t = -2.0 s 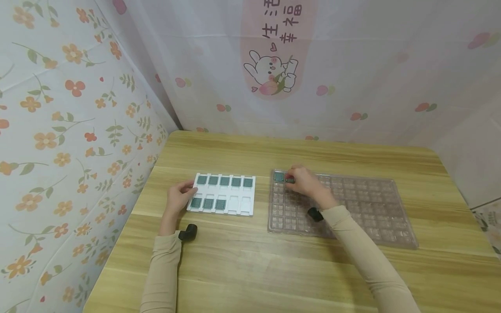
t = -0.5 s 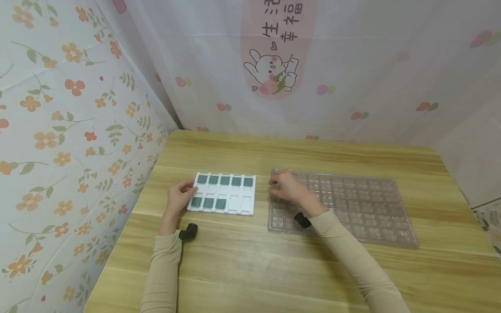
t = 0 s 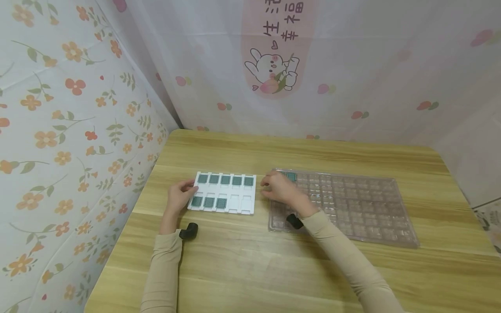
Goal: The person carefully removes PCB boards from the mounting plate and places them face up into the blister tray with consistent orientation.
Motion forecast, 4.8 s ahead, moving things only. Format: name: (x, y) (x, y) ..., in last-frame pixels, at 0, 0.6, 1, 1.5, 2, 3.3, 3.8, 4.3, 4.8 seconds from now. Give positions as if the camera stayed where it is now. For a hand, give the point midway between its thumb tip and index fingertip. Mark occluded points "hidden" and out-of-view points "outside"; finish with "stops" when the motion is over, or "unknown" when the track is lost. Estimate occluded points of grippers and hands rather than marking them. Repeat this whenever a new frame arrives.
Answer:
right hand: (265, 190) (256, 194) (252, 195) (247, 198) (239, 201) (225, 205) stops

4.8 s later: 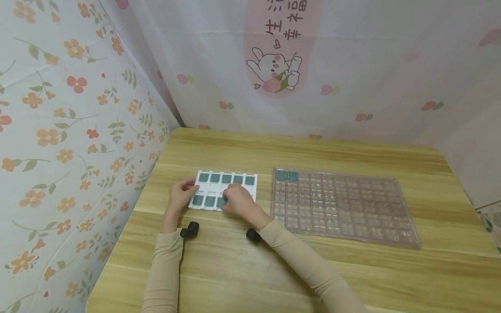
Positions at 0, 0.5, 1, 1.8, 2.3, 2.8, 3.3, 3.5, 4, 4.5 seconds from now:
small green square PCB: (222, 202) (228, 198) (234, 195) (243, 192) (249, 190) (257, 187) (266, 184) (268, 183) (277, 181) (285, 179)
right hand: (226, 204) (232, 199) (238, 196) (247, 194) (252, 192) (260, 190) (269, 186) (272, 184) (281, 183) (290, 182)

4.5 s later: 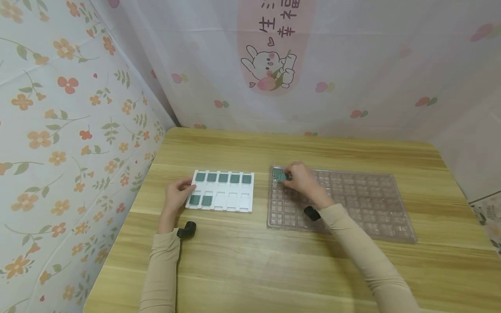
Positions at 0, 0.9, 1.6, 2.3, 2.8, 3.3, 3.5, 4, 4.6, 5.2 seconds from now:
small green square PCB: (282, 177) (298, 173) stops
right hand: (287, 180) (302, 175) (305, 176) (305, 176) (304, 176) (298, 176) (296, 176) (289, 178) (280, 179) (273, 180)

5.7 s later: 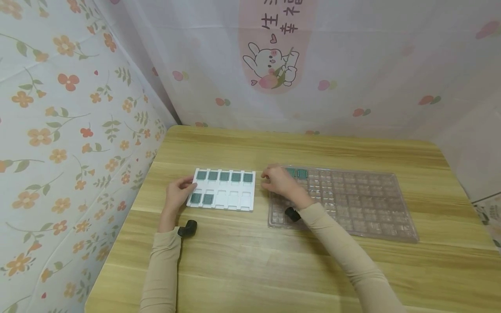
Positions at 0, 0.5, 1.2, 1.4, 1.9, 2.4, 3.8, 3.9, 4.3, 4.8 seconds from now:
right hand: (265, 181) (255, 185) (239, 189) (235, 191) (224, 195) (213, 198) (214, 201) (214, 201) (215, 201) (222, 199)

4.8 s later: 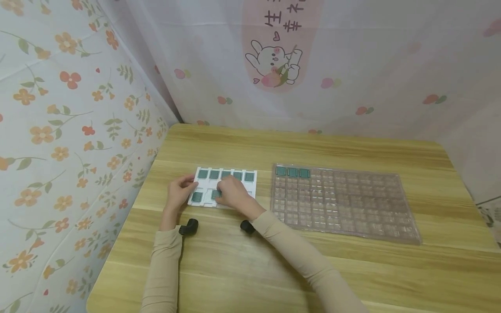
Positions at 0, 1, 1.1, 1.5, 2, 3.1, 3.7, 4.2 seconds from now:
small green square PCB: (216, 195) (239, 184) (240, 184) (247, 183) (254, 181) (269, 181) (278, 179) (281, 179)
right hand: (223, 198) (241, 186) (243, 185) (250, 183) (257, 183) (272, 184) (281, 182) (284, 181)

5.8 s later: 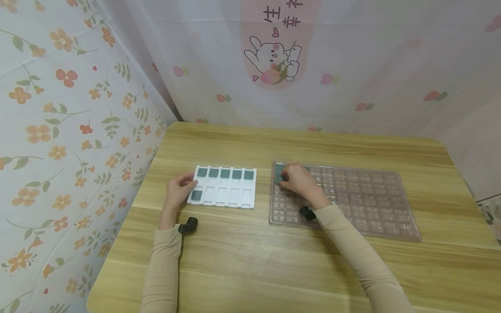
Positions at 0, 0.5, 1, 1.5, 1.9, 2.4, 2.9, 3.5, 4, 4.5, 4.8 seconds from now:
right hand: (284, 181) (283, 181) (283, 181) (281, 181) (279, 181) (274, 182) (268, 182) (260, 183) (255, 184) (249, 185) (246, 185)

